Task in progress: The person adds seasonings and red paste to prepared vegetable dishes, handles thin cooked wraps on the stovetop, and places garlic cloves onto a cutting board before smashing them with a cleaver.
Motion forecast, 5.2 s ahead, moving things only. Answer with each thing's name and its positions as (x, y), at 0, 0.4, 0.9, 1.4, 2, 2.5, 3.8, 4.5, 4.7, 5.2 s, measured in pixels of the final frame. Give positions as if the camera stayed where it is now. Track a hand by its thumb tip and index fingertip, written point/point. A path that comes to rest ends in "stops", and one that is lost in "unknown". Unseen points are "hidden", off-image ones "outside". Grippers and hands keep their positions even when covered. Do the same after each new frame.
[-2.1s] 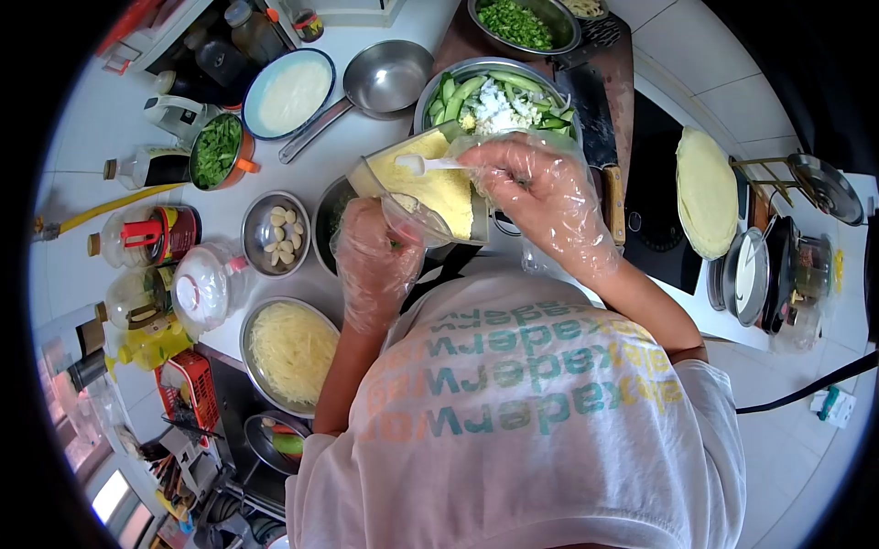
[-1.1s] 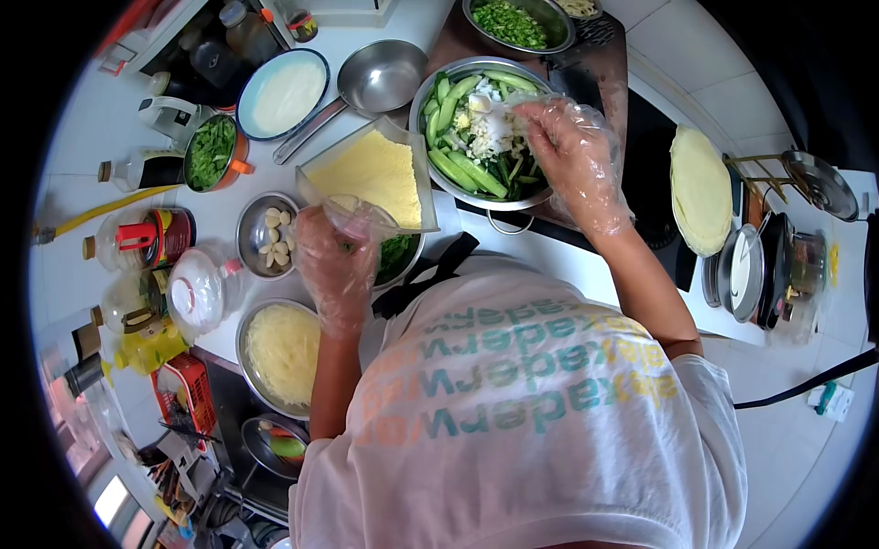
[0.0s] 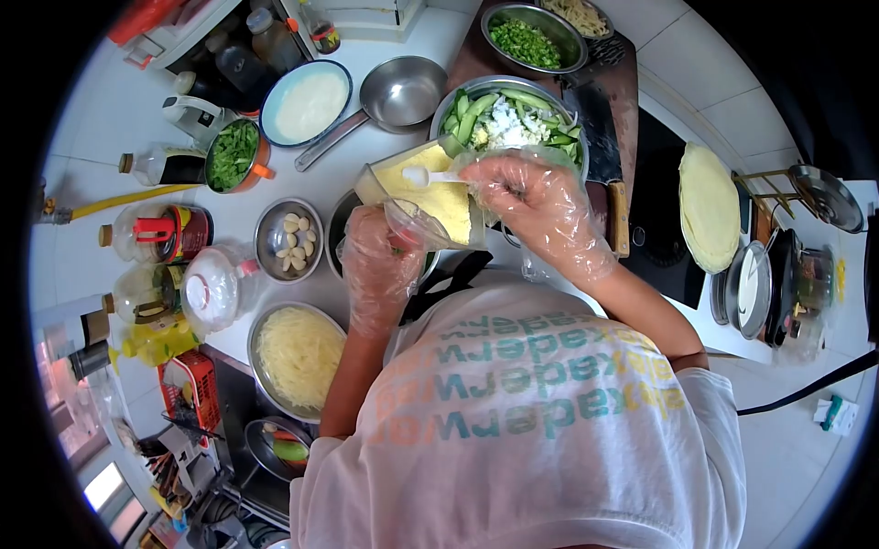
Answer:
clear seasoning box with yellow powder: (423, 198) (421, 189) (409, 180) (263, 75) outside outside (148, 46) stops
small white plastic spoon: (431, 176) (463, 150) (481, 134) hidden hidden hidden hidden hidden hidden hidden
clear seasoning box with brown powder: hidden hidden hidden hidden hidden hidden (187, 3) (313, 49) (441, 156) (482, 198)
small beige plastic spoon: hidden hidden hidden hidden hidden hidden hidden (329, 61) (457, 179) (492, 216)
white rotating spice rack: hidden (196, 15) (196, 15) (196, 15) (196, 15) (196, 15) outside outside stops
left hand: (419, 234)/(402, 219) (417, 224)/(401, 211) (404, 221)/(385, 219) (278, 119)/(253, 135) (210, 9)/(189, 25) outside/(197, 9) outside/(178, 23) (321, 92)/(298, 99) (438, 200)/(409, 195) (481, 238)/(454, 219)
right hand: (479, 187)/(472, 175) (516, 160)/(505, 154) (544, 160)/(534, 136) (530, 218)/(529, 150) (646, 196)/(656, 166) (633, 195)/(637, 165) (636, 202)/(639, 173) (586, 203)/(590, 156) (532, 241)/(531, 192) (549, 252)/(545, 233)

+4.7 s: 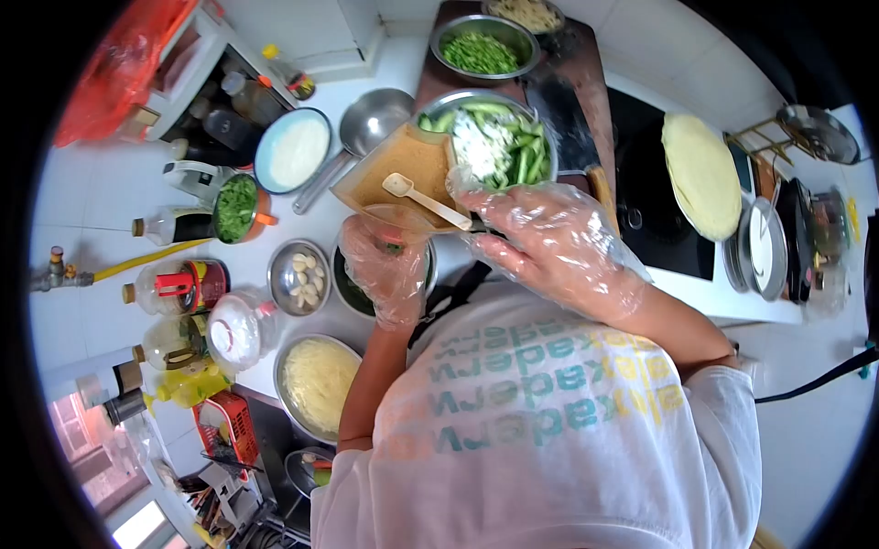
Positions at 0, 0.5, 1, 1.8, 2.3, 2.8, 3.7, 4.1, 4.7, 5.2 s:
clear seasoning box with brown powder: (405, 181) (450, 212) (456, 220) (454, 217) (409, 213) (358, 230) (381, 227) stops
small beige plastic spoon: (423, 199) (454, 227) (458, 220) (469, 205) (467, 198) (469, 146) (476, 134) (479, 135) (480, 126) (474, 134)
left hand: (411, 221)/(382, 222) (458, 249)/(427, 236) (465, 256)/(442, 246) (451, 257)/(438, 257) (413, 254)/(391, 261) (369, 272)/(345, 277) (394, 267)/(366, 256) (389, 262)/(366, 269) (401, 266)/(372, 256) (397, 264)/(372, 257)
right hand: (489, 243)/(475, 198) (516, 250)/(509, 233) (490, 227)/(477, 217) (513, 229)/(506, 215) (521, 211)/(510, 202) (503, 159)/(500, 152) (510, 142)/(506, 140) (515, 144)/(511, 142) (520, 136)/(512, 133) (511, 140)/(504, 138)

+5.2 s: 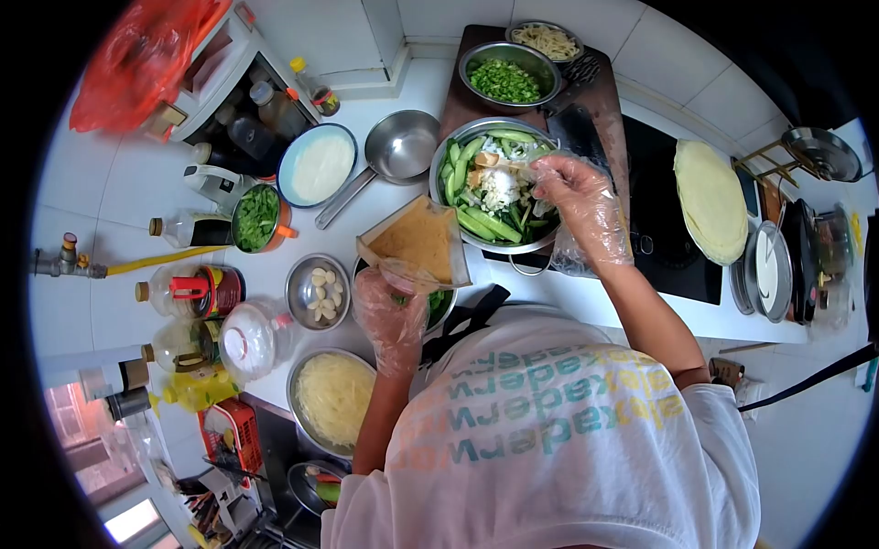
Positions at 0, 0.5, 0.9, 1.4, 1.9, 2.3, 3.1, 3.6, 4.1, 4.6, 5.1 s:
clear seasoning box with brown powder: (416, 243) (382, 219) (244, 90) (219, 61) hidden hidden hidden hidden hidden hidden hidden
small beige plastic spoon: (504, 162) (403, 234) hidden hidden hidden hidden hidden hidden hidden hidden hidden
cabinet door with long metal handle: hidden hidden hidden hidden hidden hidden hidden hidden hidden (440, 418) (483, 398)
dark cabinet door: hidden hidden hidden hidden hidden hidden hidden hidden hidden (434, 510) (434, 485)
red bin lined with plastic bag: hidden hidden hidden hidden hidden hidden (442, 490) (442, 490) (448, 487) (478, 496) (474, 495)
left hand: (425, 283)/(401, 275) (397, 258)/(374, 264) (245, 115)/(227, 126) (224, 67)/(213, 86) (253, 50)/(238, 54) (266, 53)/(254, 54) (492, 412)/(482, 408) (447, 446)/(450, 437) (473, 459)/(478, 442) (503, 476)/(505, 467) (499, 475)/(499, 467)
right hand: (539, 170)/(532, 166) (450, 271)/(437, 231) (591, 241)/(587, 222) (641, 263)/(639, 246) (656, 272)/(652, 254) (630, 301)/(632, 296) (631, 350)/(635, 345) (475, 379)/(470, 382) (423, 378)/(416, 390) (434, 380)/(432, 386) (475, 387)/(484, 366)

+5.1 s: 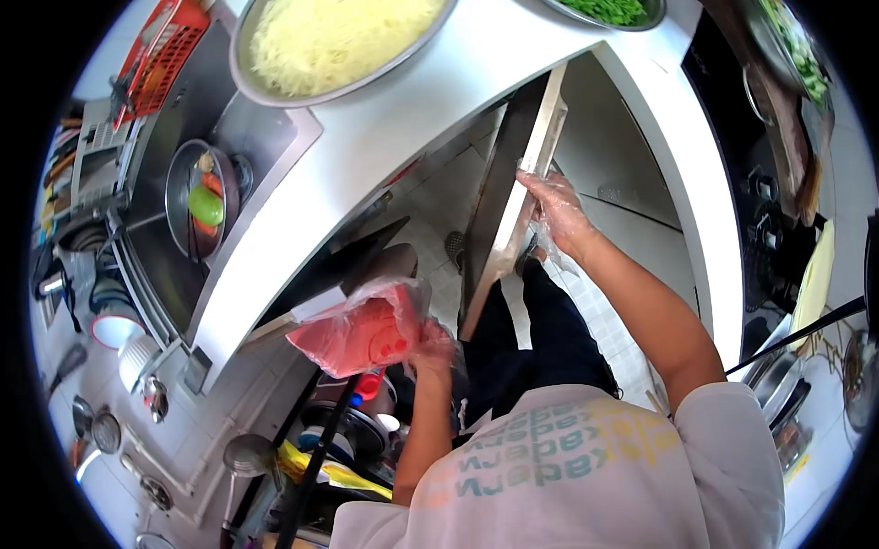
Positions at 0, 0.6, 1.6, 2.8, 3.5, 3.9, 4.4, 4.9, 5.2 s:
cabinet door with long metal handle: (511, 199) (579, 173) (619, 125) (680, 170) (786, 135) (786, 135) (786, 135) hidden hidden
red bin lined with plastic bag: (360, 331) (348, 274) (334, 262) (334, 262) (334, 262) (334, 262) hidden hidden hidden
round orange lid: hidden hidden (452, 110) (575, 253) (762, 258) (820, 278) (816, 249) stops
plastic tub of red paste: hidden hidden hidden (574, 262) (759, 264) (817, 282) (813, 253) stops
left hand: (407, 329)/(415, 319) (388, 267)/(414, 257) (446, 129)/(446, 123) (524, 295)/(519, 293) (719, 278)/(706, 262) (809, 278)/(803, 262) (798, 201)/(786, 185) (808, 278)/(792, 250) (825, 215)/(807, 187)
right hand: (519, 175)/(533, 173) (588, 212)/(601, 200) (642, 246)/(645, 216) (662, 273)/(654, 245) (772, 311)/(773, 305) (815, 326)/(812, 326) (811, 315)/(802, 322) (838, 252)/(820, 236) (837, 231)/(835, 229)

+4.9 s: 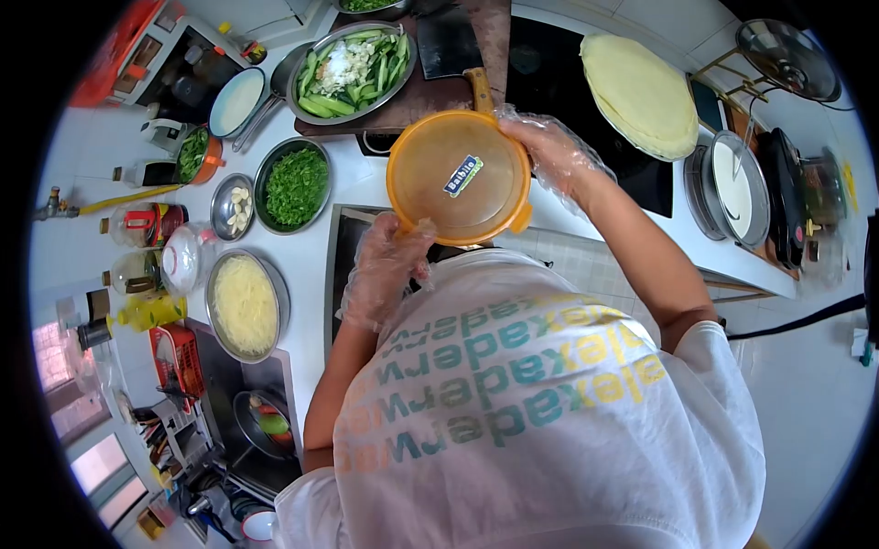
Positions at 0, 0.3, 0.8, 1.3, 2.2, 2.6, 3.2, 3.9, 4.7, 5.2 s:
round orange lid: (459, 178) (457, 178) (454, 178) (441, 169) (314, 272) (319, 257) stops
plastic tub of red paste: (459, 183) (458, 183) (455, 184) (456, 180) (451, 184) (453, 183) (453, 181) (461, 181) (451, 182) (438, 183)
long metal spoon: hidden hidden hidden hidden hidden (441, 181) (434, 181) (488, 151) (375, 46) (340, 31)
left hand: (431, 230)/(420, 227) (406, 184)/(399, 180) (404, 155)/(408, 144) (367, 139)/(384, 132) (344, 219)/(381, 212) (356, 206)/(386, 198) (357, 205)/(385, 199) (360, 204)/(386, 202) (356, 210)/(386, 205) (354, 208)/(381, 201)
right hand: (501, 124)/(493, 132) (487, 115)/(491, 110) (490, 117)/(495, 108) (453, 78)/(458, 72) (436, 216)/(433, 210) (450, 176)/(454, 181) (445, 186)/(445, 192) (499, 112)/(491, 138) (423, 5)/(407, 20) (353, 8)/(351, 18)

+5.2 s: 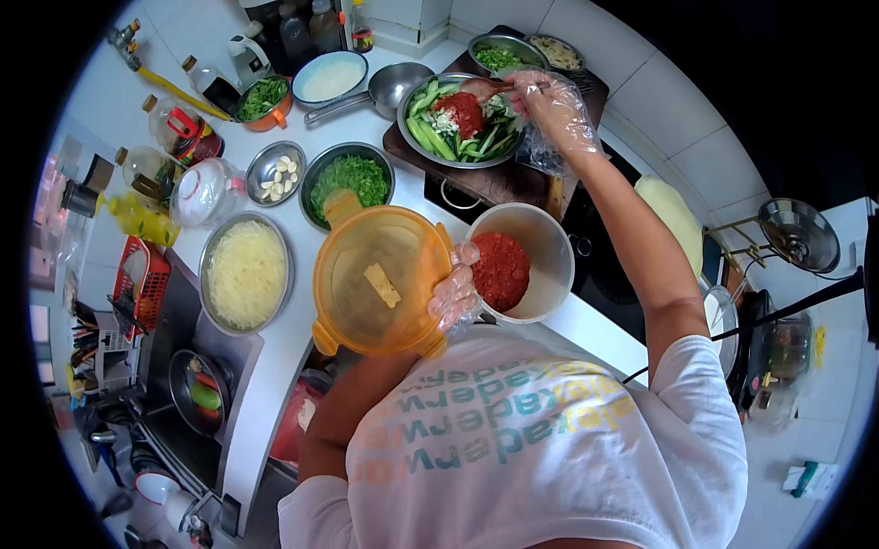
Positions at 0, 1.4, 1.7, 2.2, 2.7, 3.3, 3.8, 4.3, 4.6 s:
long metal spoon: (492, 88) (507, 260) (540, 258) (555, 253) (540, 176) (497, 95) (489, 91) (511, 83) (533, 238)
right hand: (516, 78)/(505, 82) (517, 259)/(509, 268) (561, 235)/(548, 251) (589, 229)/(570, 241) (602, 159)/(579, 163) (536, 84)/(522, 87) (524, 83)/(509, 85) (561, 80)/(543, 80) (576, 214)/(563, 212)

